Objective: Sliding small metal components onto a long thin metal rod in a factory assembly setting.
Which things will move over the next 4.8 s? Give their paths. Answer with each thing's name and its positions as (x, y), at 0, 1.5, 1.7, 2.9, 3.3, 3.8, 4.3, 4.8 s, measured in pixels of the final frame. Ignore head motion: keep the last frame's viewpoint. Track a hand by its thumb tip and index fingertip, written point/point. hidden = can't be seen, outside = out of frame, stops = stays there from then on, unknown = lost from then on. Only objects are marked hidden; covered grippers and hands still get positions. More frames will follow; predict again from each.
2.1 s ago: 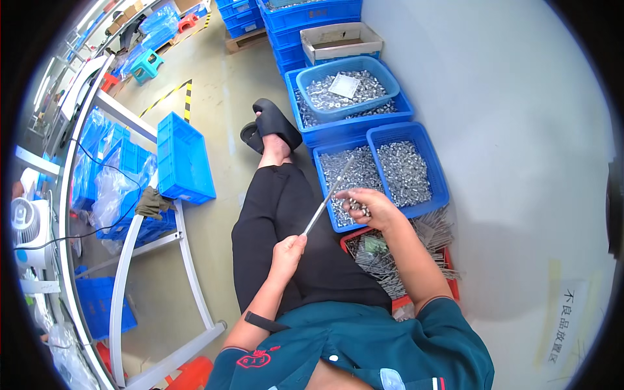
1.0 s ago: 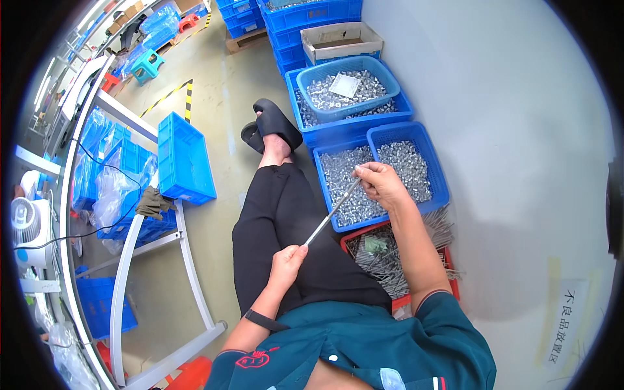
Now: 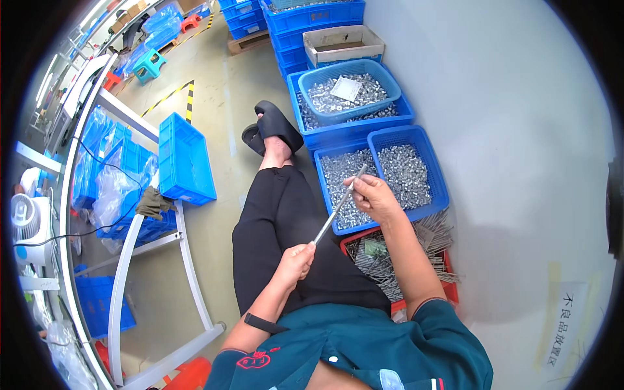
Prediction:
handful of small metal components: (363, 199) (373, 192) (372, 190) (369, 187) (360, 193) (361, 205) (370, 194) (364, 192)
left hand: (312, 243)/(307, 262) (305, 251)/(299, 267) (304, 251)/(299, 266) (303, 251)/(297, 267) (306, 246)/(302, 261) (303, 240)/(300, 258) (304, 254)/(298, 270) (306, 248)/(301, 265)
right hand: (355, 180)/(346, 184) (364, 174)/(358, 184) (361, 176)/(356, 184) (360, 176)/(363, 178) (351, 177)/(352, 181) (360, 195)/(353, 196) (370, 173)/(362, 181) (359, 174)/(351, 183)

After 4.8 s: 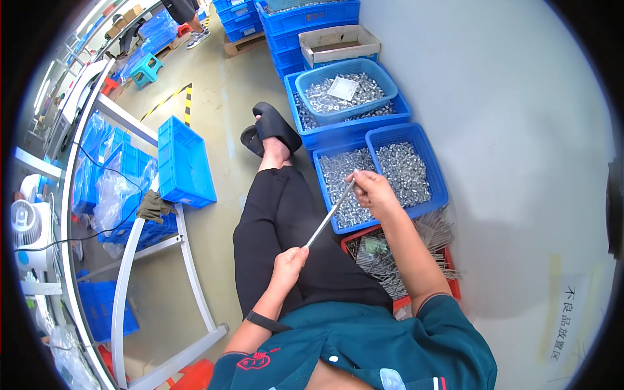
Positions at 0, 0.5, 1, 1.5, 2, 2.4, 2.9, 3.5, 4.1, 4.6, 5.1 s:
handful of small metal components: (362, 190) (360, 200) (369, 191) (350, 205) (367, 194) (368, 191) (372, 191) (364, 187) (367, 190) (349, 202) (362, 196)
right hand: (357, 172)/(349, 181) (358, 189)/(351, 189) (365, 176)/(359, 177) (337, 203)/(333, 201) (365, 179)/(360, 185) (366, 175)/(357, 180) (364, 177)/(360, 184) (365, 174)/(353, 176) (361, 178)/(362, 180) (343, 195)/(334, 191) (359, 182)/(353, 185)

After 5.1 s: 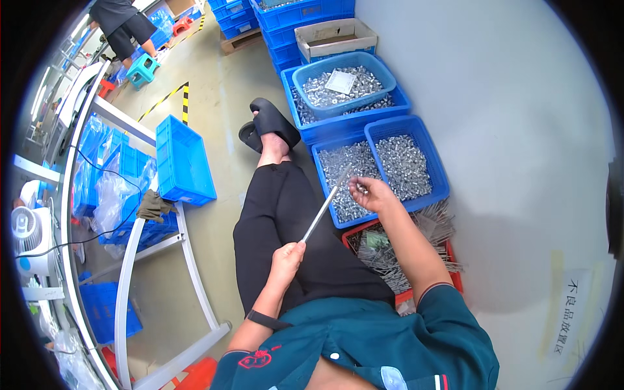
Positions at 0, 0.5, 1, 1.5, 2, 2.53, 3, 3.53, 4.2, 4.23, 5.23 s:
long thin metal rod: (325, 206) (330, 210) (328, 211) (328, 204) (328, 209) (329, 212) (324, 203) (332, 214) (328, 205) (326, 206) (335, 215)
handful of small metal components: (362, 189) (369, 184) (364, 180) (349, 191) (363, 178) (357, 179) (352, 190) (363, 175) (350, 180) (348, 182) (339, 211)
right hand: (358, 175)/(352, 178) (367, 171)/(362, 175) (353, 171)/(357, 170) (341, 182)/(342, 185) (366, 169)/(358, 167) (358, 168)/(349, 169) (352, 187)/(345, 182) (366, 166)/(361, 172) (353, 179)/(343, 179) (353, 181)/(344, 180) (364, 169)/(357, 160)

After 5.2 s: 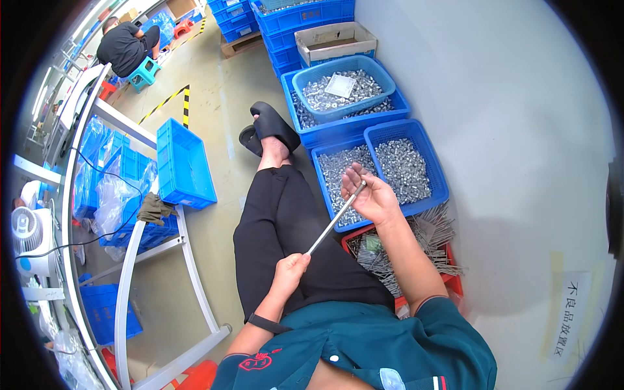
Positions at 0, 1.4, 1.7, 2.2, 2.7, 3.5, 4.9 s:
long thin metal rod: (335, 219) (371, 200) (350, 222) (328, 211) (329, 211) (329, 206) (334, 209)
handful of small metal components: (339, 215) (367, 204) (396, 167) hidden hidden hidden hidden
handful of small metal components: hidden hidden hidden hidden (352, 200) (363, 191) (368, 182)
left hand: (307, 255)/(305, 269) (345, 225)/(345, 246) (320, 247)/(321, 268) (304, 241)/(307, 261) (304, 242)/(306, 261) (305, 240)/(307, 259) (315, 244)/(312, 261)
right hand: (365, 174)/(357, 165) (371, 191)/(358, 197) (400, 154)/(392, 157) (352, 217)/(358, 195) (343, 204)/(349, 197) (365, 180)/(358, 181) (369, 166)/(358, 166)

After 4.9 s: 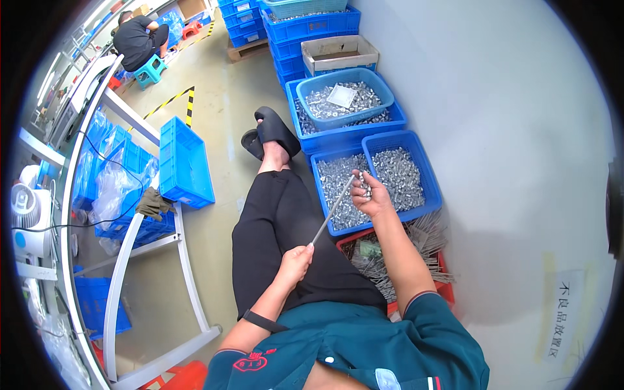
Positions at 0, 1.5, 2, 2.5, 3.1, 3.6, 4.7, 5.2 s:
long thin metal rod: (331, 212) (335, 212) (329, 208) (327, 203) (333, 209) (333, 209) (331, 207) (332, 181)
handful of small metal components: (365, 188) (369, 187) (369, 187) (369, 186) (371, 180) (372, 182) (361, 183) (344, 219)
left hand: (311, 244)/(308, 261) (311, 245)/(309, 262) (301, 239)/(297, 254) (305, 241)/(303, 257) (306, 245)/(303, 261) (307, 243)/(304, 259) (309, 240)/(307, 257) (312, 219)/(311, 237)
right hand: (366, 173)/(355, 173) (367, 170)/(356, 170) (365, 173)/(353, 174) (364, 170)/(357, 172) (361, 162)/(356, 171) (361, 163)/(358, 170) (354, 167)/(350, 168) (330, 209)/(325, 212)

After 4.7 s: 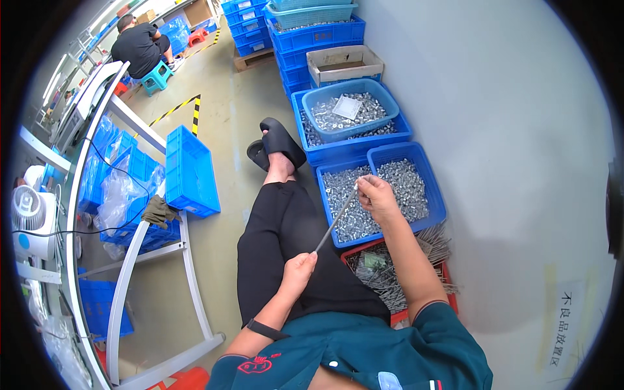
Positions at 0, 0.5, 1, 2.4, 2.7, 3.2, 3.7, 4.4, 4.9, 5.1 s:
long thin metal rod: (336, 220) (338, 194) (333, 224) (336, 221) (341, 221) (338, 200) (334, 205) (333, 227) (329, 222) (332, 206)
handful of small metal components: (367, 197) (349, 232) (372, 209) (372, 197) (373, 198) (340, 231) (356, 218) (368, 208) (355, 216) (353, 221)
left hand: (314, 252)/(312, 269) (317, 232)/(316, 249) (308, 258)/(305, 275) (311, 256)/(305, 271) (315, 252)/(312, 268) (319, 234)/(316, 253) (314, 238)/(311, 256) (307, 262)/(301, 278) (308, 251)/(305, 267) (309, 241)/(307, 259)
right hand: (360, 181)/(355, 181) (336, 222)/(330, 224) (367, 190)/(362, 195) (362, 184)/(359, 188) (366, 181)/(361, 184) (328, 219)/(324, 222) (355, 203)/(342, 205) (364, 187)/(358, 189) (344, 200)/(337, 201) (343, 210)/(337, 212)

